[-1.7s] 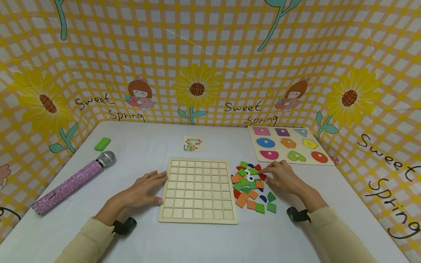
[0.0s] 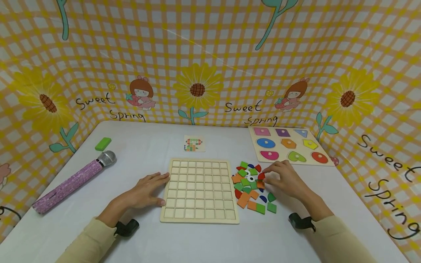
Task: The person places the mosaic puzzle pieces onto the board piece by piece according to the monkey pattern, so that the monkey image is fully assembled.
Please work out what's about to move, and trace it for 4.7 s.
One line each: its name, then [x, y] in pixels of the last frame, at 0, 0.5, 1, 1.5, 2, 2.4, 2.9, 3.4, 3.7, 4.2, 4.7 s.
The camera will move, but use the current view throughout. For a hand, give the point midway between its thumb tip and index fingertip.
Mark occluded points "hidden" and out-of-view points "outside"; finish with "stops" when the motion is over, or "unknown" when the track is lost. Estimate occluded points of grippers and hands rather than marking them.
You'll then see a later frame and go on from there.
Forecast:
red quarter-circle tile: [261, 176] [234, 169] [202, 167] [186, 167] [183, 169] stops
right hand: [273, 176] [246, 169] [215, 167] [200, 168] [197, 170] [197, 170] [200, 168] [227, 160] [245, 165] [253, 171] [254, 173]

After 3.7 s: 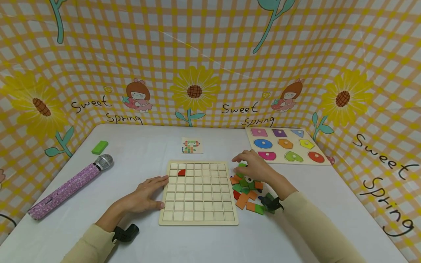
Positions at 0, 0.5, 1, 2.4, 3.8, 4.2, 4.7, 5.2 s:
green square tile: [240, 175] [240, 175] [241, 174] [214, 169] [190, 173] stops
right hand: [243, 165] [251, 171] [252, 173] [227, 169] [204, 172] [207, 170] [235, 163] [260, 169]

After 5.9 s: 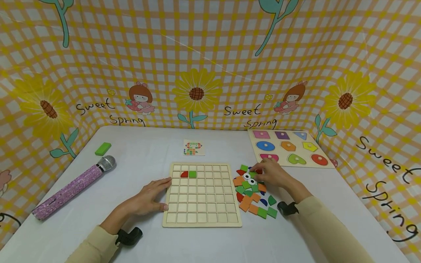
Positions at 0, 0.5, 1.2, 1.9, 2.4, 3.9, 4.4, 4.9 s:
green square tile: [253, 175] [253, 175] [252, 172] [223, 170] [204, 170] [201, 175] stops
right hand: [262, 173] [266, 175] [264, 172] [237, 170] [218, 169] [227, 167] [249, 163] [256, 166]

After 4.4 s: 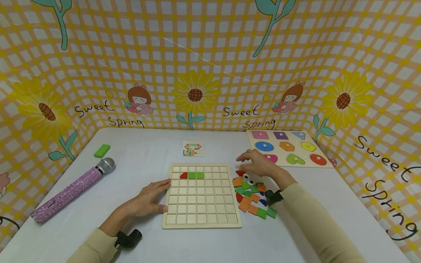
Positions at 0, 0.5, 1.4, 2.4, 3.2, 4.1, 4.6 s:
green square tile: [243, 168] [243, 168] [246, 170] [238, 170] [211, 175] stops
right hand: [249, 164] [256, 167] [257, 170] [250, 170] [223, 174] [220, 175] [231, 169]

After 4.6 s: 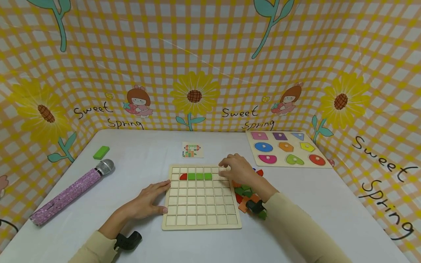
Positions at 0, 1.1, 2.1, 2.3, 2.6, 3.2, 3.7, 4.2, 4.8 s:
red quarter-circle tile: [260, 172] [260, 172] [259, 175] [258, 174] [249, 174] [225, 174] [216, 172] [215, 176] [215, 176]
right hand: [230, 170] [272, 173] [268, 176] [266, 175] [258, 174] [234, 175] [225, 174] stops

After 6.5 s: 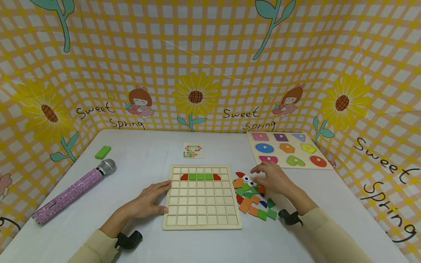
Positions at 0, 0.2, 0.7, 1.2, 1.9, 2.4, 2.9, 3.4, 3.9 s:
dark blue semicircle tile: [253, 171] [253, 171] [253, 170] [250, 172] [247, 170] [222, 176] [190, 182] [177, 181] [177, 183]
right hand: [262, 175] [266, 174] [266, 173] [261, 173] [258, 171] [234, 177] [203, 183] [191, 182] [190, 184]

